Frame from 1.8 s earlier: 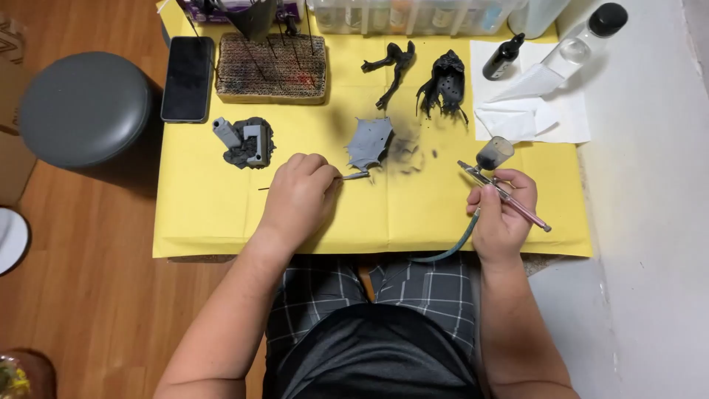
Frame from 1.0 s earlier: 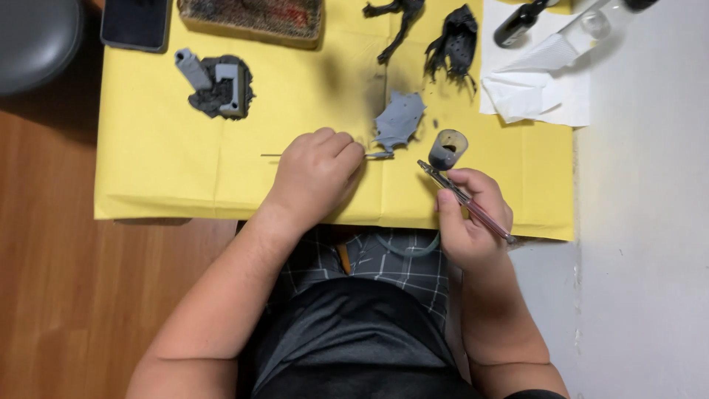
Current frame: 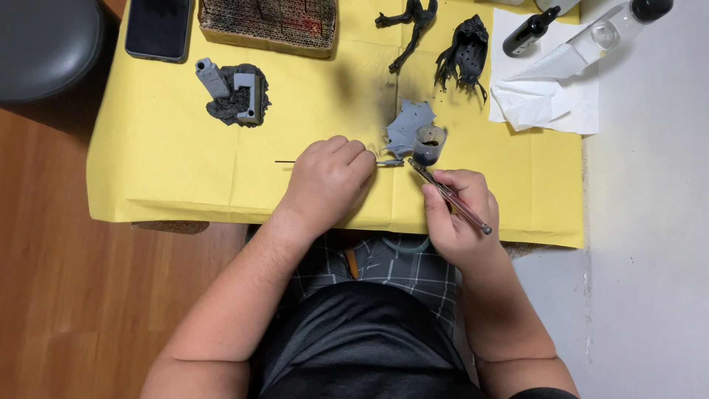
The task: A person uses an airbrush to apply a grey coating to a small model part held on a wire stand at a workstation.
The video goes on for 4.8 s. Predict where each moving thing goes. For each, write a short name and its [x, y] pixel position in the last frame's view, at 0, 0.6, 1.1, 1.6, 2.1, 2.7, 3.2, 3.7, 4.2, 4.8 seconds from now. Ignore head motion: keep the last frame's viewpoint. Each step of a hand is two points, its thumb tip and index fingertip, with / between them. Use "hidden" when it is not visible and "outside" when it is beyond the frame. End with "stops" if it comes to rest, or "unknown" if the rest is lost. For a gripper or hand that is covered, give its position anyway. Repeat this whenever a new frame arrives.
airbrush with red handle and paint cup: [446, 194] [446, 199] [452, 196] [449, 199] [466, 197] [449, 203] [449, 200] [466, 196] [448, 202] [442, 198]
right hand: [434, 183]/[442, 175] [433, 189]/[440, 182] [436, 182]/[446, 168] [437, 188]/[443, 180] [452, 189]/[461, 183] [439, 192]/[447, 187] [437, 191]/[448, 185] [454, 186]/[461, 173] [436, 190]/[445, 185] [432, 187]/[441, 183]

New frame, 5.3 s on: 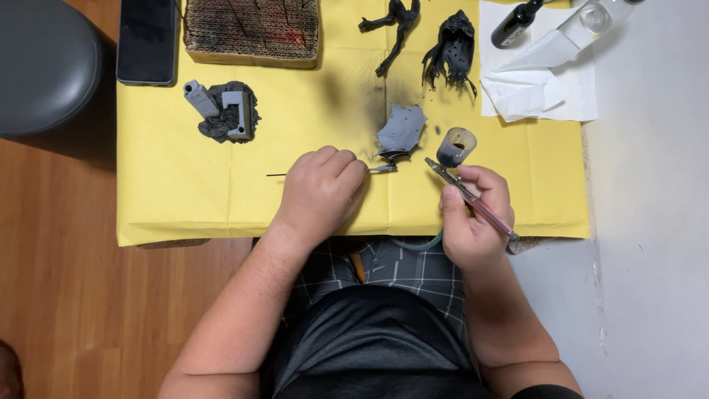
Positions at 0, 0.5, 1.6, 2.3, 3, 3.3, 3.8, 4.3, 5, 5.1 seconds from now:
airbrush with red handle and paint cup: [468, 195] [458, 194] [442, 195] [457, 197] [434, 186] [431, 187] [451, 196] [434, 190] [437, 195] [435, 198]
right hand: [453, 184]/[459, 171] [445, 185]/[452, 177] [429, 185]/[439, 179] [447, 189]/[454, 180] [424, 176]/[432, 171] [419, 175]/[428, 170] [438, 186]/[449, 182] [422, 177]/[430, 173] [424, 183]/[433, 179] [421, 187]/[431, 183]

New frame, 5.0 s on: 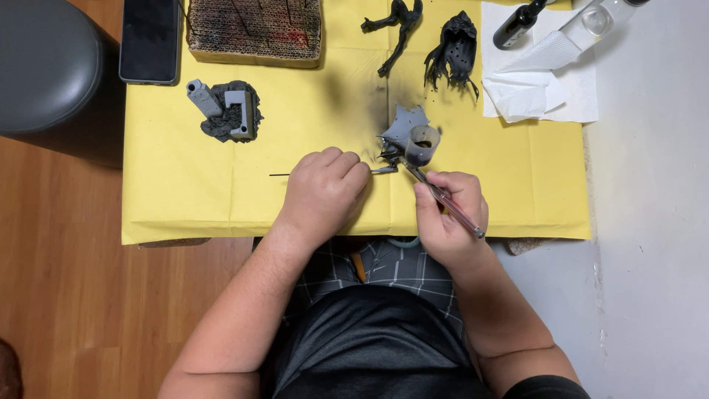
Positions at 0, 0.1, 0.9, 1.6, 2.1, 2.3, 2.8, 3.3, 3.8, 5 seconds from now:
airbrush with red handle and paint cup: [440, 195] [438, 198] [474, 190] [476, 192] [462, 201] [453, 203] [491, 197] [490, 199] [458, 197] [490, 175]
grey wing model part on wire clip: [402, 130] [403, 128] [403, 130] [404, 130] [406, 131] [406, 130] [398, 140] stops
left hand: [356, 171]/[357, 178] [356, 171]/[356, 177] [355, 171]/[356, 178] [356, 170]/[355, 178] [355, 170]/[356, 177] [356, 170]/[357, 178] [342, 164]/[342, 172] [362, 178]/[355, 170] stops
right hand: [426, 183]/[436, 179] [424, 187]/[434, 183] [458, 178]/[466, 165] [459, 182]/[469, 176] [450, 189]/[457, 179] [442, 191]/[449, 185] [475, 186]/[482, 170] [474, 188]/[478, 174] [443, 185]/[447, 178] [471, 165]/[482, 159]

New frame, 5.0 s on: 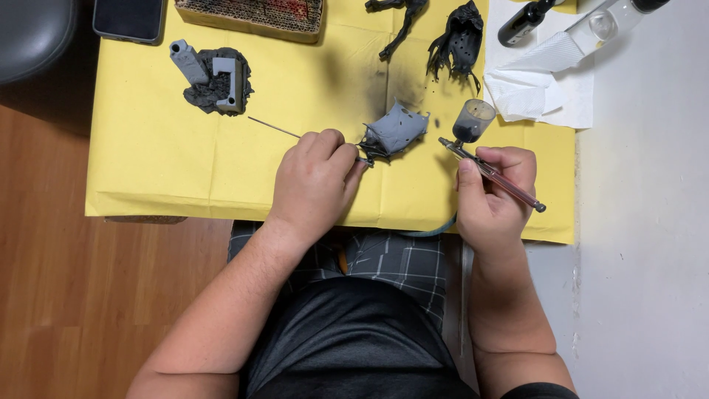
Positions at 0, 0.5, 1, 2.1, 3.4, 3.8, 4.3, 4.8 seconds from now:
airbrush with red handle and paint cup: [487, 171] [464, 195] [462, 204] [517, 149] [499, 174] [486, 186] [524, 181] [529, 183]
grey wing model part on wire clip: [394, 131] [397, 133] [398, 137] [393, 146] [394, 146] [394, 145] [394, 139] [396, 138]
left hand: [357, 163]/[349, 158] [357, 163]/[349, 158] [355, 164]/[348, 159] [348, 155]/[340, 154] [349, 154]/[340, 155] [349, 155]/[340, 155] [349, 154]/[340, 153] [343, 143]/[340, 139]
right hand: [470, 159]/[481, 154] [448, 180]/[457, 170] [443, 190]/[451, 181] [492, 136]/[499, 124] [480, 160]/[488, 152] [472, 170]/[480, 161] [504, 168]/[515, 152] [511, 169]/[520, 155]

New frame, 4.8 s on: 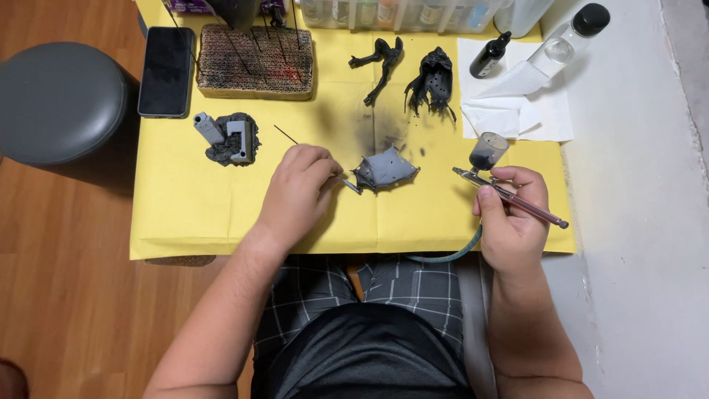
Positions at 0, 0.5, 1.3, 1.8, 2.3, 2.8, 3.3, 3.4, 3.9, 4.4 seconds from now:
airbrush with red handle and paint cup: [505, 195] [503, 191] [454, 166] [453, 168] [463, 181] [460, 167] [468, 181] [470, 184] [475, 194] [475, 194]
left hand: [338, 177]/[335, 174] [359, 194]/[346, 182] stops
right hand: [487, 184]/[493, 171] [485, 183]/[490, 168] [437, 160]/[436, 151] [439, 163]/[440, 155] [445, 175]/[446, 166] [442, 163]/[444, 153] [448, 176]/[453, 168] [450, 180]/[456, 171] [460, 190]/[464, 181] [459, 189]/[464, 182]

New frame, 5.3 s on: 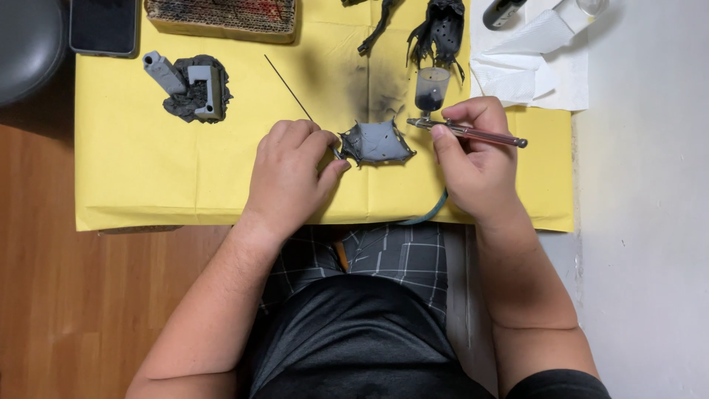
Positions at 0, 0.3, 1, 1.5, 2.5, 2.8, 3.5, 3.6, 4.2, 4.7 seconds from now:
airbrush with red handle and paint cup: [462, 131] [462, 108] [438, 99] [416, 106] [454, 98] [431, 109] [456, 111] [460, 110] [444, 100] [442, 123]
grey wing model part on wire clip: [377, 143] [374, 142] [371, 145] [372, 143] [373, 143] [372, 143] [374, 139] [374, 136] [371, 129] [370, 129]
right hand: [441, 125]/[446, 113] [440, 113]/[436, 96] [420, 102]/[418, 90] [396, 108]/[395, 93] [432, 103]/[433, 88] [412, 110]/[412, 97] [435, 113]/[431, 94] [441, 111]/[435, 93] [425, 101]/[424, 88] [419, 121]/[422, 111]

